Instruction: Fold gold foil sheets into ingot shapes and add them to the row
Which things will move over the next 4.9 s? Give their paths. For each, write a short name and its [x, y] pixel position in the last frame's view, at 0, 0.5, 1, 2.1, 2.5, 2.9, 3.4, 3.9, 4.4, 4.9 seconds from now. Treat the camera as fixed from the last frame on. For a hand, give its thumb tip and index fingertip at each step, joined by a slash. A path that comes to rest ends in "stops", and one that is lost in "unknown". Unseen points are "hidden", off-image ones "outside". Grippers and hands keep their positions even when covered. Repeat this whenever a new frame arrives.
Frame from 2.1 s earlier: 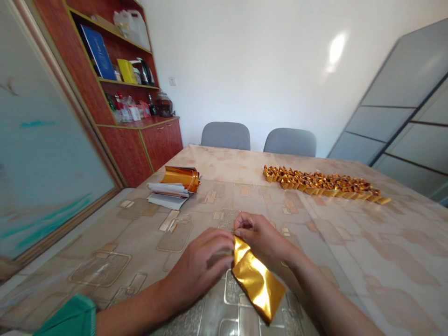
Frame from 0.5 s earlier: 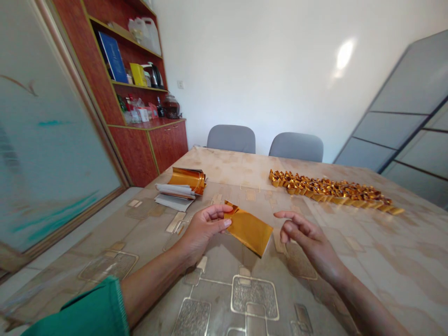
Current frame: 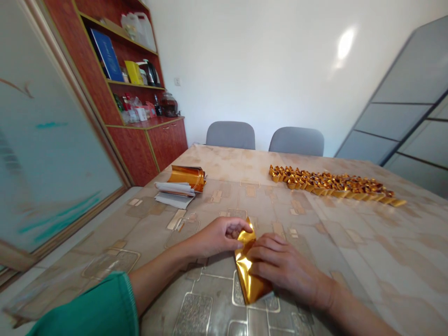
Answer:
gold foil sheet: [250, 266] [251, 272] [250, 264] [242, 256] [241, 255] [242, 255] [243, 255] [243, 255] [244, 253] [247, 259]
left hand: [249, 251]/[253, 234] [249, 249]/[258, 238] [255, 247]/[257, 250] [223, 309]/[238, 295] [225, 308]/[237, 287] [228, 306]/[239, 291] [234, 312]/[239, 287] [233, 311]/[244, 281] [246, 268]/[237, 267] [246, 263]/[248, 251]
right hand: [253, 275]/[245, 272] [256, 269]/[245, 269] [257, 280]/[246, 277] [239, 264]/[245, 272] [240, 262]/[244, 269] [240, 264]/[243, 267] [242, 264]/[243, 260] [250, 261]/[249, 266] [252, 261]/[254, 268] [250, 247]/[248, 250]

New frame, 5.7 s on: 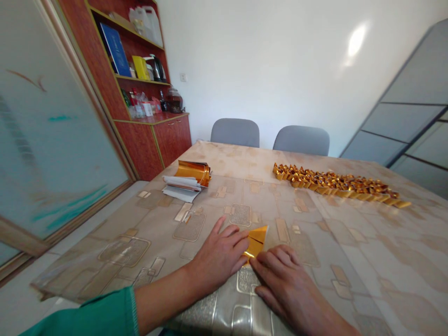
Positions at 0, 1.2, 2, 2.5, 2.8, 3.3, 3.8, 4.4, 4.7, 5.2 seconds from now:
gold foil sheet: [254, 245] [262, 246] [257, 263] [258, 260] [257, 261] [256, 261] [258, 261] [261, 258] [257, 259] [257, 262]
left hand: [249, 258]/[250, 247] [251, 243]/[246, 251] [248, 311]/[260, 276] [249, 302]/[254, 277] [249, 308]/[258, 272] [250, 306]/[256, 275] [249, 307]/[255, 276] [249, 308]/[264, 272] [255, 266]/[251, 264] [255, 264]/[250, 258]
right hand: [256, 285]/[249, 269] [269, 245]/[276, 255] [269, 270]/[266, 276] [266, 255]/[266, 260] [267, 256]/[267, 260] [267, 256]/[269, 260] [262, 257]/[265, 258] [263, 260]/[262, 253] [269, 256]/[264, 253] [269, 258]/[265, 255]

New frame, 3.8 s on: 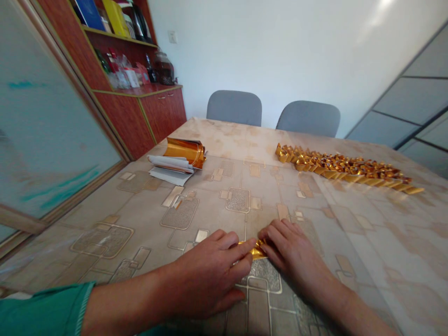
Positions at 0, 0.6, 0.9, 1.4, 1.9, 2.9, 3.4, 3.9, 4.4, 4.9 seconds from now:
gold foil sheet: [255, 249] [259, 246] [254, 247] [255, 250] [264, 212] [263, 208] [260, 205] [258, 208] [258, 211] [257, 206]
left hand: [244, 297]/[252, 265] [244, 299]/[262, 262] [252, 255]/[248, 252] [252, 252]/[247, 246] [254, 217]/[255, 220] [266, 206]/[255, 209] [264, 206]/[257, 208] [262, 206]/[254, 208] [262, 205]/[253, 208] [259, 200]/[253, 201]
right hand: [260, 245]/[263, 246] [261, 247]/[260, 240] [267, 243]/[263, 240] [268, 245]/[264, 244] [265, 214]/[270, 219] [271, 200]/[270, 208] [259, 215]/[273, 217] [264, 206]/[266, 215] [262, 205]/[265, 216] [258, 210]/[268, 218]

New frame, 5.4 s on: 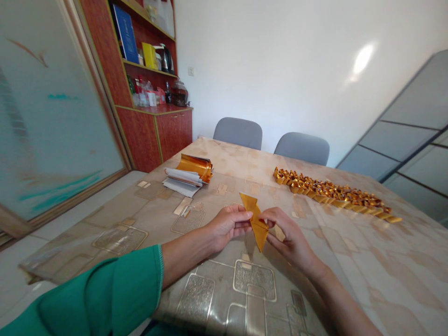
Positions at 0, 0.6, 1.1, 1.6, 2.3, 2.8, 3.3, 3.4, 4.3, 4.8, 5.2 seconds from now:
gold foil sheet: [255, 221] [256, 223] [255, 223] [254, 218] [254, 212] [254, 209] [257, 210] stops
left hand: [254, 215]/[250, 214] [253, 218]/[252, 214] [255, 218]/[255, 214] [256, 216]/[256, 214] [259, 216]/[258, 215] [259, 211]/[260, 212] [264, 218]/[264, 221] [263, 218]/[264, 220] [257, 215]/[256, 217] [259, 219]/[258, 220] [259, 220]/[259, 217]
right hand: [263, 233]/[257, 220] [263, 234]/[255, 221] [264, 235]/[254, 231] [261, 240]/[257, 238] [261, 227]/[259, 233] [265, 216]/[265, 225] [261, 219]/[264, 228] [261, 219]/[264, 229] [261, 219]/[264, 223] [261, 217]/[264, 223] [255, 224]/[263, 234]

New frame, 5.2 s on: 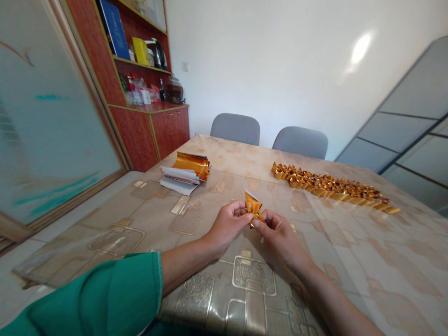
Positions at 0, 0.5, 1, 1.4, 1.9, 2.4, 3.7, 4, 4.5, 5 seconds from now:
gold foil sheet: [253, 209] [254, 208] [252, 207] [256, 209] [256, 212] [259, 216] [261, 215] [260, 218] [262, 217] [257, 219]
left hand: [257, 216]/[257, 213] [258, 216]/[255, 208] [256, 214]/[253, 204] [257, 217]/[254, 205] [259, 220]/[255, 211] [261, 223]/[255, 208] [255, 217]/[252, 219] [257, 221]/[253, 222] [255, 214]/[255, 212] [255, 211]/[245, 195]
right hand: [253, 220]/[261, 230] [256, 218]/[258, 228] [256, 217]/[262, 232] [251, 224]/[252, 232] [250, 227]/[250, 230] [258, 215]/[254, 222] [266, 215]/[263, 215] [263, 214]/[262, 219] [263, 218]/[262, 220] [261, 226]/[250, 219]

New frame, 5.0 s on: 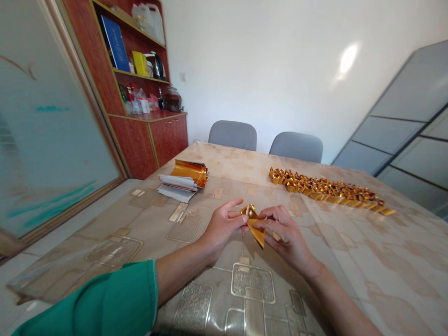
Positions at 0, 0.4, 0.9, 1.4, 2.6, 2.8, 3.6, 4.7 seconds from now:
left hand: [252, 217]/[243, 201] [253, 220]/[251, 213] [256, 222]/[255, 216] [251, 217]/[250, 212] [257, 218]/[259, 215] [256, 217]/[258, 214] [254, 217]/[256, 218] [256, 219]/[254, 218]
right hand: [258, 231]/[248, 225] [257, 238]/[248, 234] [254, 224]/[260, 232] [254, 233]/[248, 232] [257, 222]/[262, 231] [255, 224]/[260, 231] [255, 224]/[261, 228] [257, 222]/[263, 225]

